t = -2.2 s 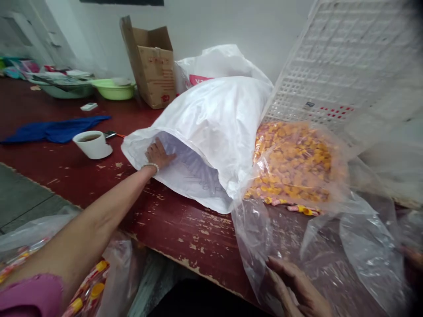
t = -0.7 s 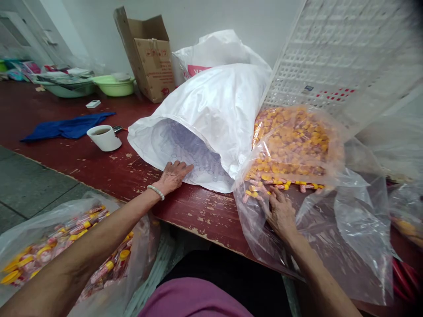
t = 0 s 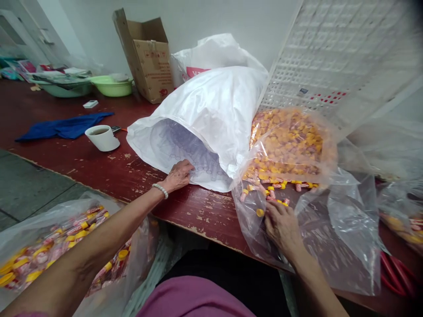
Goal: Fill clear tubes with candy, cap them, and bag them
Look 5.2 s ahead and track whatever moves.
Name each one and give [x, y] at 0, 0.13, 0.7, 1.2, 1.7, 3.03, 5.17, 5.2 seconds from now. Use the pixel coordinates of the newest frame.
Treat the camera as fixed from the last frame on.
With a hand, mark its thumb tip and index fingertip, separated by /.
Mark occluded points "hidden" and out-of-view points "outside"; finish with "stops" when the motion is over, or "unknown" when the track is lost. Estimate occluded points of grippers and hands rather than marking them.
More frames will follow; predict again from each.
bunch of clear tubes: hidden hidden [173, 171] [168, 173] [186, 167] [233, 228] [95, 229] [100, 228]
pink candy with yellow cap: hidden hidden [266, 209] [304, 224] [287, 216] [239, 227] hidden hidden
left hand: [187, 174]/[195, 170] [190, 174]/[196, 172] [179, 176]/[181, 171] [174, 177]/[172, 169] [190, 172]/[194, 170] [243, 246]/[239, 238] [118, 227]/[114, 223] [117, 229]/[113, 224]
right hand: [268, 212]/[262, 204] [264, 214]/[257, 206] [265, 213]/[262, 205] [308, 211]/[306, 213] [282, 216]/[284, 218] unknown

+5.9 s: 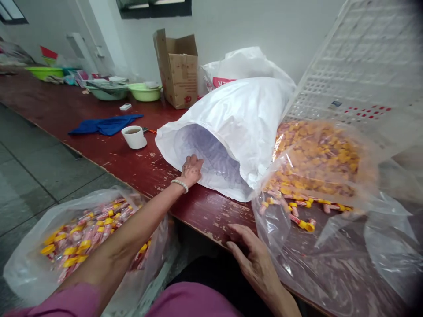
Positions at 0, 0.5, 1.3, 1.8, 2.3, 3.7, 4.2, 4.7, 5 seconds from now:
bunch of clear tubes: hidden hidden hidden hidden hidden [198, 172] [223, 209] [242, 241] [245, 248]
pink candies with yellow caps: hidden hidden hidden hidden hidden hidden [306, 228] [275, 251] [269, 255]
left hand: [197, 170]/[203, 164] [202, 165]/[203, 163] [201, 166]/[198, 162] [206, 168]/[201, 164] unknown
right hand: [232, 243]/[228, 228] [236, 241]/[233, 230] [236, 245]/[231, 232] [238, 247]/[233, 235] [236, 249]/[232, 237] unknown

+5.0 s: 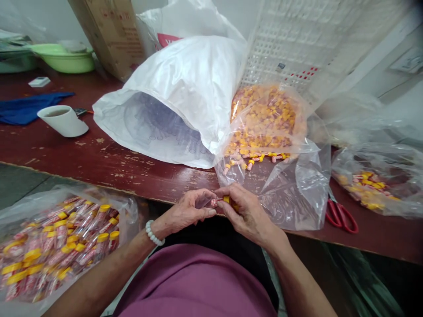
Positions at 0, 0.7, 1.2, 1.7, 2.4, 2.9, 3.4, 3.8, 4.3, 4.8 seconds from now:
bunch of clear tubes: [206, 202] [213, 207] [223, 220] [197, 208] [68, 217] hidden hidden hidden hidden hidden
bunch of clear tubes: hidden hidden hidden hidden hidden hidden hidden [190, 157] [194, 176] [183, 176]
pink candies with yellow caps: [222, 200] [224, 187] hidden hidden hidden hidden hidden hidden hidden hidden
left hand: [217, 210]/[217, 205] [227, 217]/[225, 212] [228, 232]/[228, 224] [212, 220]/[208, 214] [103, 213]/[99, 209] [117, 178]/[113, 173] [193, 150]/[182, 144] [186, 161]/[188, 153] [195, 190]/[192, 167] [181, 169]/[180, 169]
right hand: [223, 203]/[217, 195] [225, 183]/[221, 166] [219, 171]/[222, 157] [194, 230]/[198, 193] [177, 217]/[177, 193] [186, 193]/[182, 184] [198, 185]/[195, 177] [198, 167]/[201, 155] [205, 172]/[199, 172] [192, 173]/[185, 170]

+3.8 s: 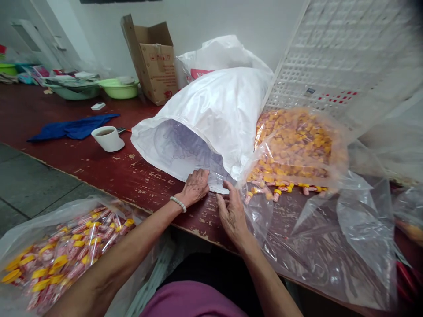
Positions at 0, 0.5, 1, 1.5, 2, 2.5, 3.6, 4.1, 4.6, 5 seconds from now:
bunch of clear tubes: [210, 180] [213, 204] [202, 204] [201, 202] [206, 204] [219, 218] [223, 220] [230, 227] [225, 225] [222, 221]
pink candy with yellow cap: hidden hidden hidden hidden hidden [283, 195] [231, 218] hidden hidden hidden
left hand: [206, 184]/[208, 176] [214, 221]/[213, 193] [202, 197]/[200, 195] [213, 208]/[210, 196] [217, 209]/[212, 200] [234, 230]/[230, 217] [237, 230]/[229, 217] [244, 242]/[237, 234] [240, 240]/[233, 230] [236, 234]/[230, 223]
right hand: [219, 195]/[222, 182] [226, 202]/[219, 200] [212, 200]/[205, 196] [213, 201]/[214, 188] [277, 198]/[271, 191] [276, 194]/[275, 197] [275, 191]/[275, 190] [253, 232]/[243, 212] [277, 216]/[263, 202] [272, 207]/[268, 201]

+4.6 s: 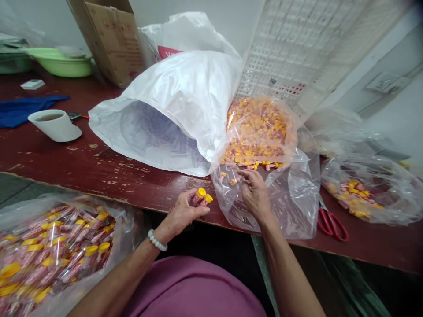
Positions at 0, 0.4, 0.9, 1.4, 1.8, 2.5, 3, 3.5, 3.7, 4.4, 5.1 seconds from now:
bunch of clear tubes: [200, 199] [197, 196] [205, 201] [209, 216] [189, 214] hidden hidden hidden hidden hidden hidden
bunch of clear tubes: hidden hidden hidden hidden hidden hidden hidden hidden hidden [182, 184] [187, 197]
left hand: [213, 209]/[208, 202] [210, 204]/[205, 198] [217, 212]/[214, 208] [219, 223]/[219, 222] [204, 223]/[204, 215] unknown
right hand: [243, 187]/[232, 176] [241, 181]/[238, 177] [207, 203]/[207, 200] [205, 178]/[207, 167] [184, 235]/[187, 198] [177, 225]/[172, 209] [182, 223]/[175, 214] [191, 215]/[185, 210] [192, 213]/[186, 206] [186, 201]/[180, 184] [177, 223]/[179, 204]

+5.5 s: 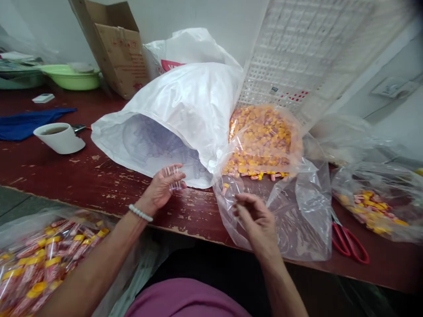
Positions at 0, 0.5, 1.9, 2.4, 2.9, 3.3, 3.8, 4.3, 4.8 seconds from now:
bunch of clear tubes: [174, 177] [188, 157] [193, 214] [200, 215] [210, 223] [218, 224] [199, 211] [204, 213] [209, 230]
pink candy with yellow cap: hidden hidden hidden [250, 184] [218, 218] [218, 219] [197, 205] [205, 208] hidden
pink candy with yellow cap: hidden hidden hidden hidden hidden hidden hidden [249, 186] [212, 227]
left hand: [185, 174]/[182, 168] [190, 163]/[197, 158] [205, 221]/[203, 216] [209, 223]/[206, 213] [220, 232]/[214, 232] [225, 236]/[221, 231] [209, 220]/[206, 214] [212, 224]/[209, 218] unknown
right hand: [237, 205]/[236, 196] [223, 190]/[220, 188] [260, 181]/[255, 177] [250, 185]/[248, 181] [234, 204]/[226, 191] [242, 182]/[237, 173] [249, 178]/[249, 174] [250, 187]/[248, 186] [222, 220]/[214, 216]

